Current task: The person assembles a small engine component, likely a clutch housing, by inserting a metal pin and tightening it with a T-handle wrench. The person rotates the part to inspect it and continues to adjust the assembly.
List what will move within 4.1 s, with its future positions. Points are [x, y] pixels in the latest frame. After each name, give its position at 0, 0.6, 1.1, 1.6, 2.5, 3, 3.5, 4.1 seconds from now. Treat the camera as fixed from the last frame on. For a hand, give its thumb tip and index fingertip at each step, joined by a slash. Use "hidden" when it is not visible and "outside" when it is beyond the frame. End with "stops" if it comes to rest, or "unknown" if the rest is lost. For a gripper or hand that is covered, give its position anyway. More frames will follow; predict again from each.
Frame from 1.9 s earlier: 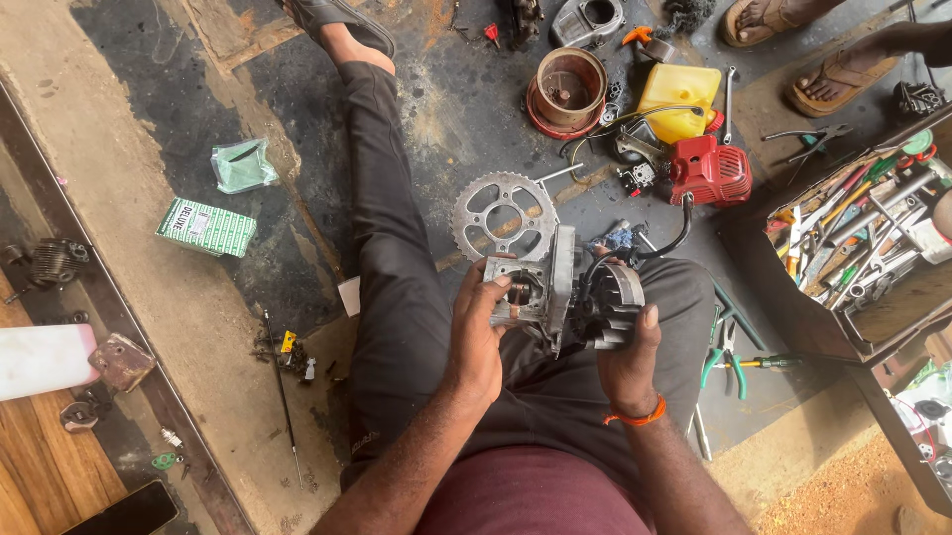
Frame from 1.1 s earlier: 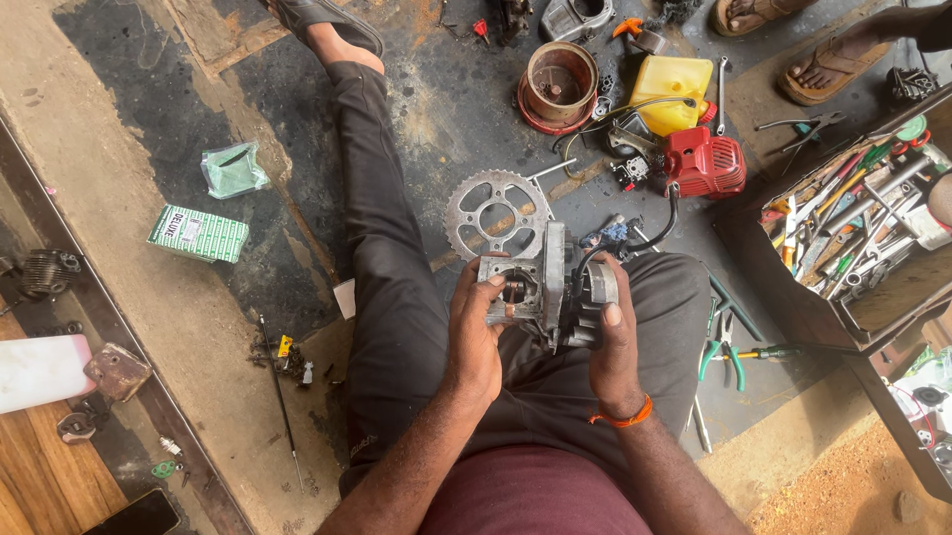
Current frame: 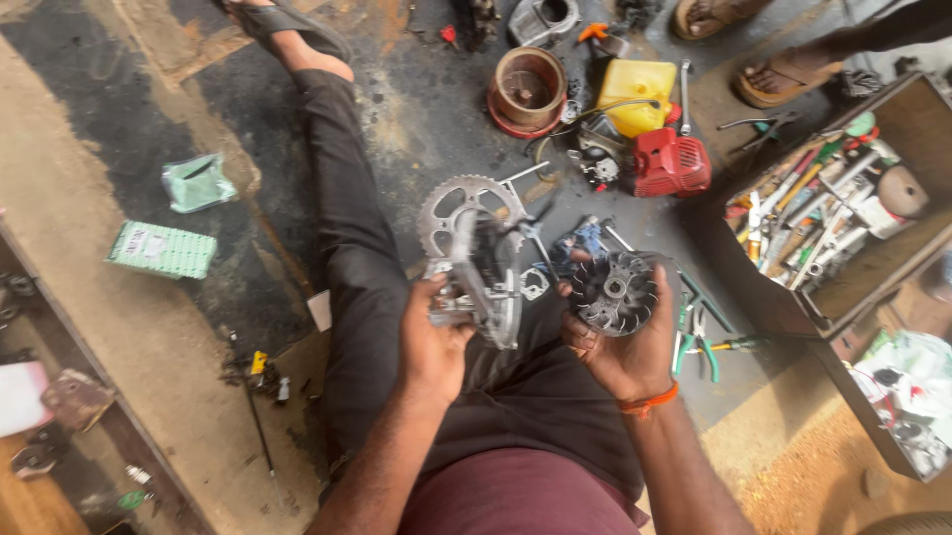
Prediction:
aluminium engine crankcase: [479, 282] [460, 289] [472, 279] [473, 284] [522, 305] [504, 312] [516, 313] [513, 321]
finned metal flywheel: [613, 293] [601, 312] [597, 360] [620, 354] [620, 354] [620, 354] [620, 354] hidden
left hand: [435, 277]/[453, 271] [414, 287]/[436, 281] [430, 271]/[448, 261] [437, 272]/[452, 248] [444, 293]/[479, 240] [478, 267]/[488, 262] [481, 268]/[498, 260] [478, 267]/[495, 269]
right hand: [662, 266]/[577, 259] [631, 297]/[584, 277] [564, 383]/[591, 310] [500, 305]/[494, 298] [544, 325]/[549, 320] [530, 321]/[541, 321] [542, 329]/[544, 308] [564, 339]/[543, 300]

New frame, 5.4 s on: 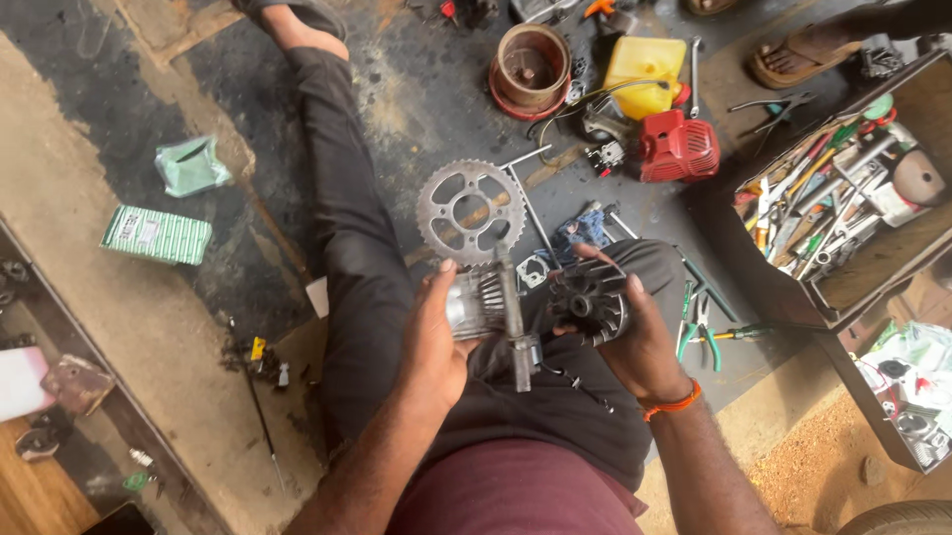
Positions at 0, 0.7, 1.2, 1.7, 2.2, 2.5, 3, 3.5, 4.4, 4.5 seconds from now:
aluminium engine crankcase: [491, 309] [515, 313] [518, 305] [518, 302] [520, 300] [515, 303] [507, 306] [500, 310] [477, 313] [471, 310]
finned metal flywheel: [589, 299] [580, 296] hidden hidden hidden hidden hidden hidden [525, 304] [522, 302]
left hand: [447, 270]/[460, 273] [476, 281]/[468, 271] [480, 281]/[477, 274] [485, 278]/[475, 267] [484, 276]/[477, 269] [480, 277]/[475, 268] [470, 276]/[469, 271] [459, 278]/[466, 281] [436, 267]/[464, 275] [433, 261]/[466, 271]
right hand: [634, 279]/[578, 248] [579, 268]/[548, 229] [572, 271]/[544, 228] [567, 260]/[536, 226] [566, 258]/[531, 228] [561, 261]/[527, 230] [558, 263]/[526, 230] [539, 269]/[511, 244] [526, 299]/[527, 254] [527, 288]/[522, 253]

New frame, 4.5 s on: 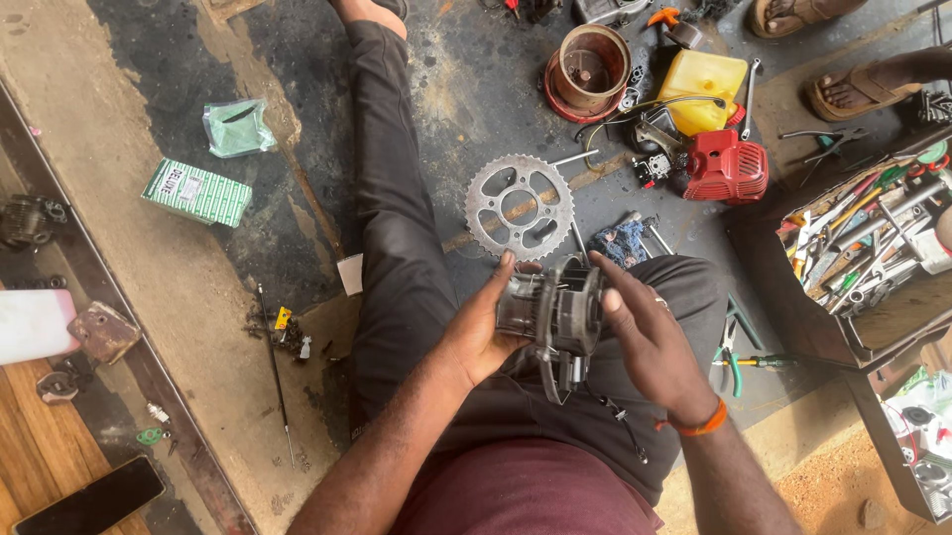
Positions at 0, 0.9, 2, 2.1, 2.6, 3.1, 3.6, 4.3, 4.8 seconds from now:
aluminium engine crankcase: [537, 315] [517, 212] [530, 225] [532, 224] [541, 230] [540, 231] [546, 233] [541, 212] [541, 212]
finned metal flywheel: [580, 311] [538, 191] [545, 195] stops
T-handle socket wrench: hidden hidden hidden hidden hidden hidden hidden [721, 360] [728, 382]
left hand: [503, 258]/[534, 272] [478, 146]/[502, 174] [527, 189]/[512, 179] [529, 191]/[511, 182] [543, 127]/[520, 172] [538, 136]/[519, 175] [547, 135]/[523, 179] [423, 199]/[369, 176] [443, 240]/[410, 215]
right hand: [615, 300]/[602, 260] [569, 181]/[550, 184] [568, 194]/[559, 196] [570, 200]/[563, 202] [573, 137]/[568, 181] [572, 142]/[566, 176] [574, 138]/[566, 182] [687, 396]/[687, 391] [706, 337]/[715, 332]

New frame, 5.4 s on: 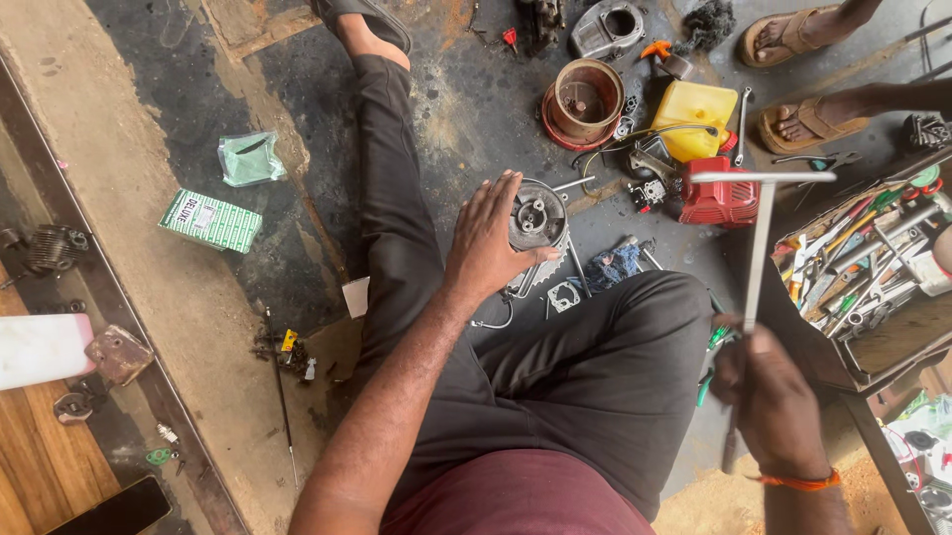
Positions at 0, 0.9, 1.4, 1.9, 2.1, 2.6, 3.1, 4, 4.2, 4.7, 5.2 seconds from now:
T-handle socket wrench: [759, 260] [812, 252] [634, 255] [831, 254] [606, 250] [640, 243] [645, 270] [626, 276] [623, 246] [627, 227] [625, 247]
left hand: [560, 258]/[513, 170] [559, 257]/[522, 178] [564, 253]/[513, 178] [564, 251]/[508, 189] [561, 251]/[504, 188] [567, 247]/[517, 177] [557, 255]/[533, 169] [563, 254]/[521, 162] [564, 251]/[512, 171] stops
right hand: [759, 337]/[718, 327] [729, 357]/[728, 332] [671, 335]/[670, 314] [738, 320]/[730, 306] [649, 318]/[653, 299] [671, 318]/[668, 301] [681, 340]/[684, 320] [669, 347]/[672, 326] [662, 317]/[666, 296] [676, 311]/[677, 284] [661, 317]/[664, 299]

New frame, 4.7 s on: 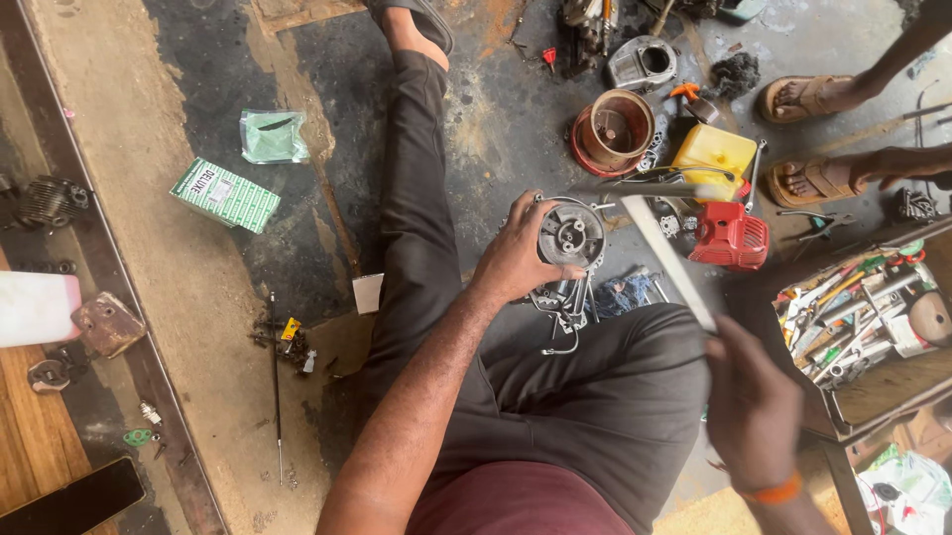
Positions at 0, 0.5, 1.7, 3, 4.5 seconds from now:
T-handle socket wrench: [672, 265] [657, 295] [813, 335] [696, 329] [597, 314]
right hand: [713, 352]/[715, 326] [690, 355]/[693, 337] [772, 411]/[765, 392] [683, 374]/[691, 354] [686, 371]/[689, 350]

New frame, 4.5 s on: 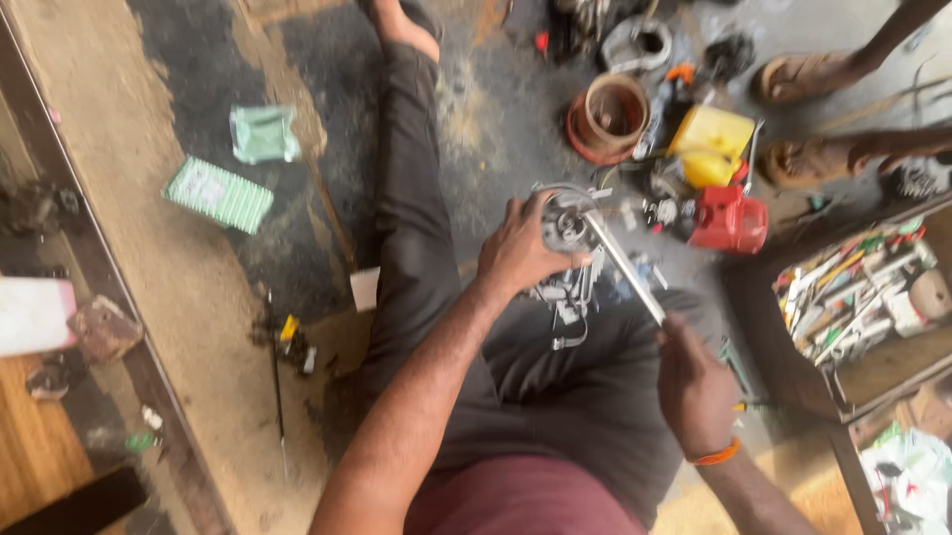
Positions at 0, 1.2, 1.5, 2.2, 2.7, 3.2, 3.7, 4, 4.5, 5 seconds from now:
aluminium engine crankcase: [567, 259] [565, 264] [566, 198] [329, 21] [538, 296] [554, 301] [556, 299] [545, 339] [521, 340] [573, 361]
finned metal flywheel: [568, 224] [578, 246] [586, 219] [493, 90] [570, 275] [603, 300] [594, 302] [560, 318] [534, 322] [597, 362]
T-handle socket wrench: [629, 272] [758, 442] [809, 472] stops
left hand: [587, 261]/[551, 190] [569, 259]/[544, 215] [550, 267]/[548, 195] [378, 121]/[379, 175] [543, 311]/[500, 214] [578, 339]/[534, 265] [575, 330]/[534, 267] [537, 339]/[516, 290] [507, 346]/[483, 285] [577, 394]/[546, 298]
right hand: [696, 348]/[697, 328] [683, 399]/[695, 391] [715, 368]/[725, 355] [698, 335]/[725, 321] [691, 349]/[717, 320] [598, 318]/[615, 294] [598, 306]/[620, 288] [603, 205]/[630, 147] [660, 318]/[704, 287] [651, 396]/[647, 312]

